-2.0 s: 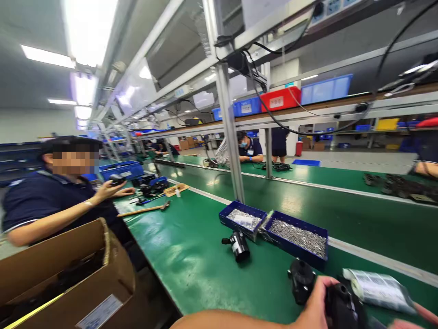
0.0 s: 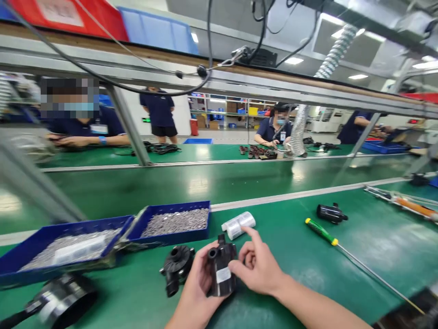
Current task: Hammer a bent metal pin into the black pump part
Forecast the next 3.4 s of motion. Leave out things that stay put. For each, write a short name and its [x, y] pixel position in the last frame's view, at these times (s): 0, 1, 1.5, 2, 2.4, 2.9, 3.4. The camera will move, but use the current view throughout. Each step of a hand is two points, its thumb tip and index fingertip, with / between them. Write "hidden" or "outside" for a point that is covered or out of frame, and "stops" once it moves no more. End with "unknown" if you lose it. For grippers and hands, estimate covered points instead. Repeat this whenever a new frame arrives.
black pump housing with label: [222, 268] [186, 241] [175, 249] stops
black pump housing with label: [331, 214] hidden hidden [224, 263] [227, 263] stops
left hand: [234, 284]/[218, 248] [207, 252]/[209, 230] unknown

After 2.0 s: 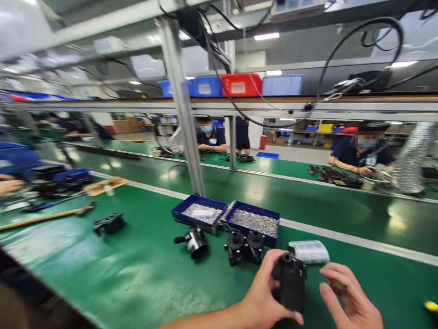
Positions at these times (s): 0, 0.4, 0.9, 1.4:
left hand: outside/[291, 257] outside/[296, 265] stops
right hand: [330, 289]/[328, 288] [314, 282]/[321, 307] [311, 284]/[314, 305] [308, 286]/[312, 307]

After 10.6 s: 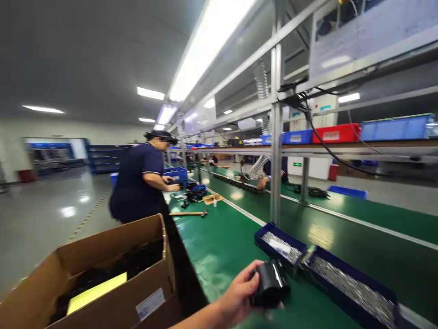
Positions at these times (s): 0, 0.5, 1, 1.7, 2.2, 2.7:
black flanged pump part: [270, 283] outside outside outside outside outside
left hand: [257, 272]/[264, 268] outside unknown

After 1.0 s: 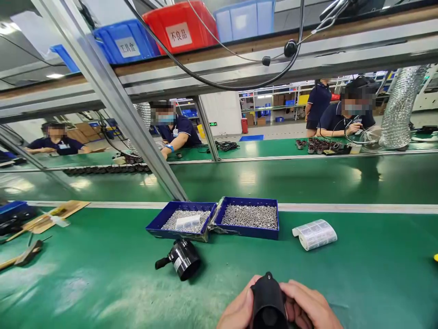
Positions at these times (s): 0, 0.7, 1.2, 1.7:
right hand: outside/[274, 306] outside/[274, 307] outside/[272, 304] outside/[270, 280]

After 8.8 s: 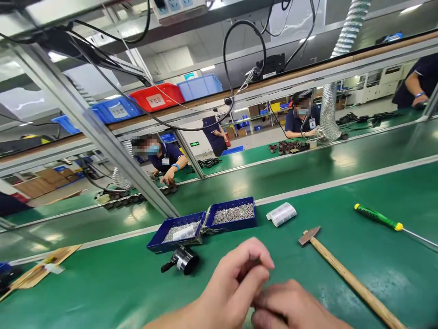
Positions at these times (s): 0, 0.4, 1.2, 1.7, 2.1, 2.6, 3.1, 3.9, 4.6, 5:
wooden-handled hammer: [349, 278] [349, 278] [349, 278] [349, 278] [349, 278] [349, 278] [349, 278] [349, 278] [349, 278] [322, 239]
bent metal pin: hidden [267, 218] [253, 217] [253, 217] [253, 218] [254, 219] [253, 221] [253, 226] [252, 227] [257, 228]
left hand: [263, 266]/[263, 273] [259, 269]/[255, 244] [257, 263]/[252, 248] [257, 263]/[252, 248] [256, 264]/[252, 249] [256, 264]/[252, 250] [256, 264]/[253, 250] [252, 250]/[252, 243] [255, 247]/[255, 253] [256, 247]/[256, 255]
right hand: [254, 308]/outside [265, 220]/[264, 232] [250, 224]/[253, 238] [250, 225]/[252, 237] [250, 226]/[252, 238] [250, 226]/[253, 237] [250, 228]/[254, 240] [249, 229]/[253, 243] [263, 237]/[263, 228] [318, 239]/[312, 232]

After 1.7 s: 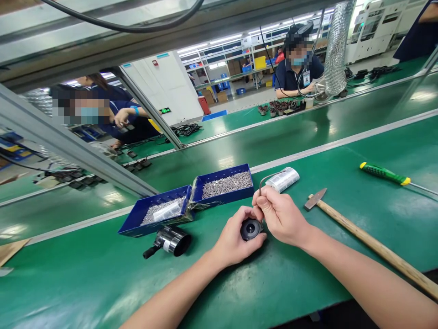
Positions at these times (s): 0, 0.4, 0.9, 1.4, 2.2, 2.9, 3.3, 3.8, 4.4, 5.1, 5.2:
black flanged pump part: [251, 229] [250, 230] [251, 229] [252, 230] [249, 234] [252, 236] [250, 237] [252, 238] [251, 239] [246, 233] [247, 231]
wooden-handled hammer: [370, 241] [370, 241] [370, 241] [370, 241] [370, 241] [370, 241] [346, 203] [355, 174] [363, 195] [333, 222] [331, 224]
bent metal pin: [261, 186] [260, 187] [262, 188] [261, 191] [260, 197] [257, 198] [263, 199] [260, 197] [264, 219] [229, 190] [241, 189]
left hand: [265, 236]/[257, 222] [264, 237]/[257, 223] [263, 237]/[257, 223] [263, 236]/[258, 223] [261, 225]/[259, 217] [264, 222]/[263, 227] [265, 221]/[265, 230] [265, 223]/[265, 231] [266, 228]/[265, 237] [249, 210]/[250, 219] [253, 214]/[255, 224]
right hand: [258, 197]/[260, 211] [258, 198]/[261, 212] [259, 198]/[263, 211] [258, 201]/[264, 215] [257, 203]/[264, 219] [276, 209]/[273, 198] [343, 204]/[331, 197] [340, 192]/[299, 155] [314, 197]/[280, 189] [324, 225]/[312, 207] [323, 228]/[312, 211]

